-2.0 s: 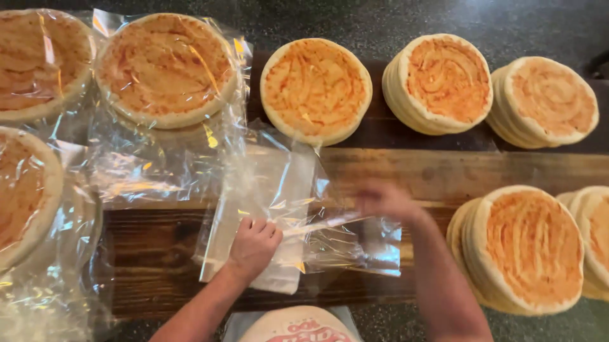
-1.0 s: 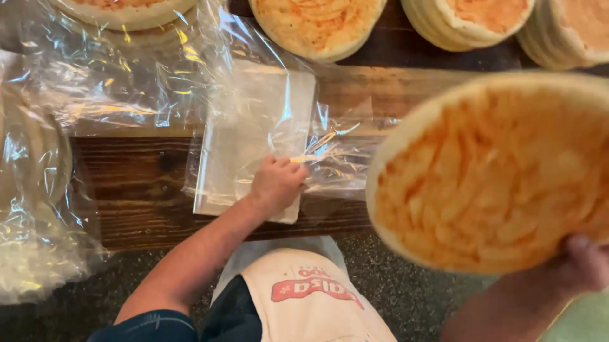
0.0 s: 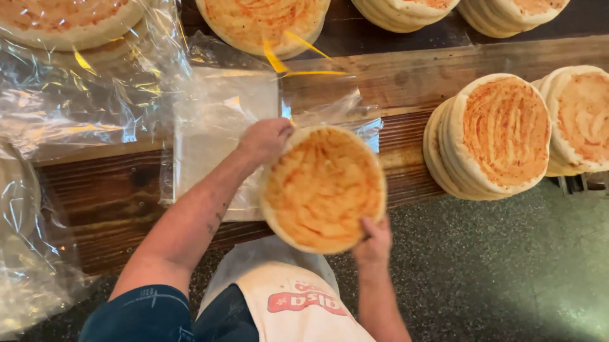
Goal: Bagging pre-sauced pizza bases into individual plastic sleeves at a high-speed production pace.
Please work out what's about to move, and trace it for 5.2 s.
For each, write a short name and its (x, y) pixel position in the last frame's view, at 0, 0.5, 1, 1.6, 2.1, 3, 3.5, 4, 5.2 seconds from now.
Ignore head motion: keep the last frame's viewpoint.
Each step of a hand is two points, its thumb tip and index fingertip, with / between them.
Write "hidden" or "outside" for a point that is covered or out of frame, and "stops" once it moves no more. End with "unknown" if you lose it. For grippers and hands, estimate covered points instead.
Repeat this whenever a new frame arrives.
sauced pizza base: (323, 189) (311, 186) (311, 186) (316, 187) (310, 168) (316, 155) (232, 145) outside (133, 192)
clear plastic sleeve: (309, 105) (287, 99) (295, 77) (287, 72) (283, 87) (317, 159) (230, 112) outside (139, 208)
left hand: (290, 133)/(294, 133) (252, 147)/(252, 141) (286, 136)/(289, 103) (273, 88)/(275, 90) (281, 137)/(284, 135) (270, 216)/(266, 230) outside unknown
right hand: (363, 220)/(373, 201) (346, 118)/(347, 113) (356, 102)/(353, 98) (356, 183)/(350, 155) (358, 167)/(360, 159) (387, 208)/(391, 212) (394, 23)/(382, 19) (249, 56)/(247, 51) (262, 135)/(253, 103)

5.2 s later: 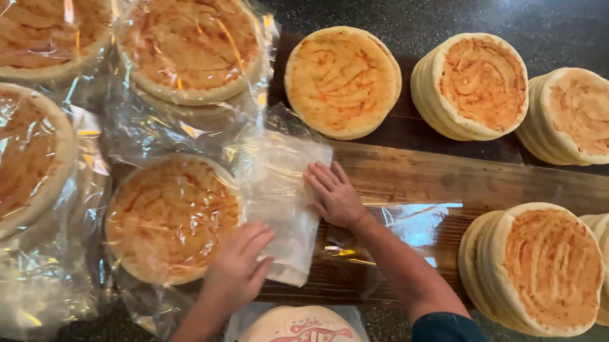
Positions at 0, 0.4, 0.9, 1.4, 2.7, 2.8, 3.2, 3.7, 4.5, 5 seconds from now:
stack of plastic sleeves: (281, 204) (296, 203) (320, 210) (315, 210) (326, 232) (335, 224) (399, 211) (386, 213) stops
clear plastic sleeve: (395, 237) (419, 241) (421, 235) (416, 213) (453, 240) (466, 239) (467, 205) (428, 222) (362, 236) (397, 209)
left hand: (264, 256)/(266, 232) (294, 165)/(256, 145) (313, 179)/(284, 165) (275, 225)/(251, 199) (333, 194)/(324, 193) (344, 186)/(338, 187) (441, 235)/(410, 155) (409, 194)/(392, 184) (280, 180)/(284, 187) (350, 149)/(351, 146)
right hand: (307, 206)/(308, 176) (381, 259)/(387, 228) (406, 237)/(409, 221) (420, 210)/(414, 207) (472, 253)/(467, 248) (491, 247)/(486, 242) (474, 199)/(467, 202) (429, 241)/(425, 229) (407, 220)/(402, 222) (456, 221)/(450, 234)

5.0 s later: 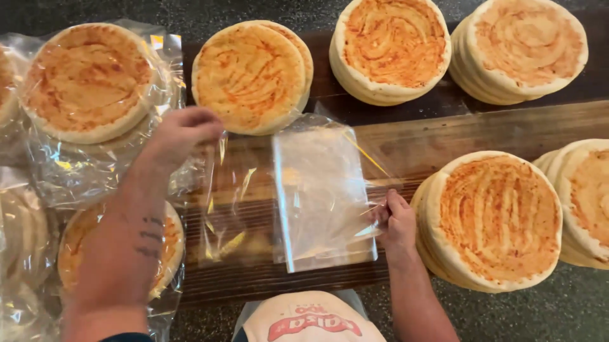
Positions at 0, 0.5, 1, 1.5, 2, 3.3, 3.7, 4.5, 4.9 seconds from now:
sauced pizza base: (248, 77) (248, 77) (248, 77) (248, 77) (248, 77) (248, 77) (242, 68) (297, 277) (290, 250)
clear plastic sleeve: (290, 195) (280, 178) (267, 168) (274, 221) (282, 220) (232, 208) (245, 203) (256, 199) (276, 180)
left hand: (227, 147)/(228, 143) (205, 149)/(201, 153) (225, 147)/(227, 148) (303, 204)/(299, 207) (269, 193)/(265, 196) (226, 222)/(234, 215) (275, 222)/(266, 224) (279, 209)/(281, 210) (249, 215)/(255, 204)
right hand: (390, 189)/(386, 203) (377, 168)/(374, 179) (360, 171)/(357, 161) (354, 215)/(354, 223) (344, 237)/(349, 239) (306, 95)/(317, 93) (271, 62)/(276, 44) (345, 286)/(357, 259) (339, 217)/(352, 205)

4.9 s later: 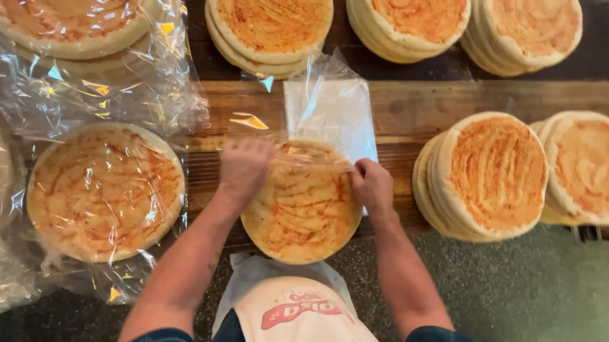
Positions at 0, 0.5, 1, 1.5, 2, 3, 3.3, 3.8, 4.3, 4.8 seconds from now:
sauced pizza base: (302, 201) (309, 184) (333, 173) (74, 206) (114, 189) (95, 192) stops
stack of plastic sleeves: (331, 128) (331, 128) (331, 128) (331, 128) (331, 128) (335, 141) (332, 146) stops
clear plastic sleeve: (290, 128) (308, 187) (329, 148) (86, 244) (123, 220) (95, 213) stops
clear plastic sleeve: hidden hidden hidden hidden hidden hidden hidden (330, 147) (319, 178) (469, 200)
left hand: (259, 163)/(267, 152) (248, 245)/(243, 245) (146, 91)/(136, 106) outside (139, 263)/(107, 233) (345, 182)/(343, 171) (318, 227)/(319, 180) (321, 215)/(313, 175) (317, 189)/(305, 156) (333, 193)/(349, 188)
right hand: (349, 172)/(363, 160) (364, 259)/(371, 262) (476, 123)/(489, 151) (236, 263)/(241, 252) (183, 202)/(194, 196) (338, 199)/(354, 181) (338, 196)/(345, 189) (322, 203)/(330, 190) (304, 275)/(315, 284) (500, 202)/outside

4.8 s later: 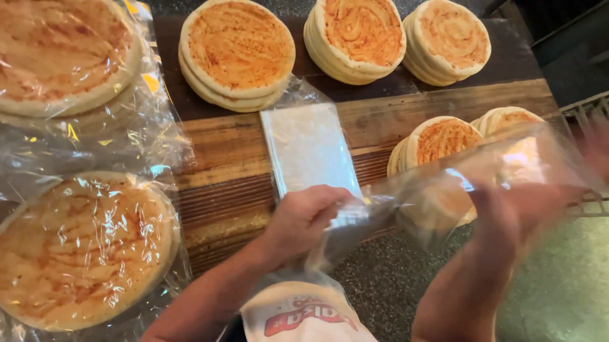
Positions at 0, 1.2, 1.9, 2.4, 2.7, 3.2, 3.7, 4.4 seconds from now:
sauced pizza base: (238, 48) (238, 48) (238, 48) (238, 48) (238, 48) (247, 32) (356, 245) (287, 229)
clear plastic sleeve: (447, 190) (274, 148) (253, 179) (248, 175) (232, 183) (244, 184) (239, 173) (261, 151)
left hand: (337, 205)/(350, 197) (310, 186)/(312, 187) (265, 205)/(273, 191) (243, 186)/(242, 184) (241, 211)/(242, 207) (277, 208)/(276, 202) (277, 178)/(275, 184) (228, 201)/(227, 194)
right hand: (469, 187)/(550, 166) (319, 185)/(322, 197) (323, 195)/(327, 195) (338, 182)/(339, 181) (325, 168)/(319, 143) (276, 28)/(283, 16) (395, 223)/(395, 197) (338, 197)/(338, 194)

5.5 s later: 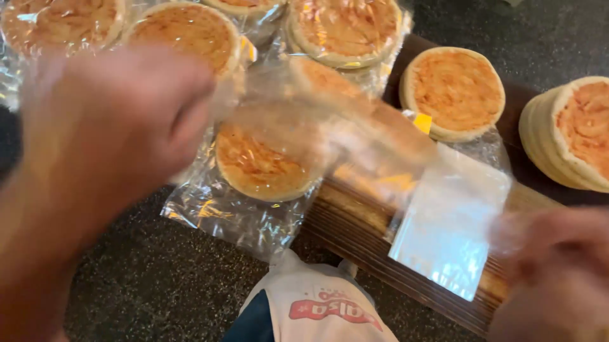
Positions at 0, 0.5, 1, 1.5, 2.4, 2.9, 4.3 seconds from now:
sauced pizza base: (352, 123) (271, 155) (261, 144) stops
stack of plastic sleeves: (452, 220) (452, 220) (452, 220) (458, 208) stops
clear plastic sleeve: (338, 143) (265, 175) (250, 161) stops
clear plastic sleeve: hidden hidden hidden hidden (454, 213) (504, 296) (406, 191)
left hand: (187, 78)/(170, 118) (255, 212)/(262, 178) (376, 248)/(389, 222) (438, 259)/(448, 245) (420, 269)/(434, 224) (465, 255)/(472, 250) (416, 174)/(419, 178)
right hand: (521, 261)/(523, 244) (312, 176)/(318, 168) (447, 269)/(471, 271) (448, 269)/(472, 265) (434, 268)/(433, 283) outside (442, 248)/(445, 257)

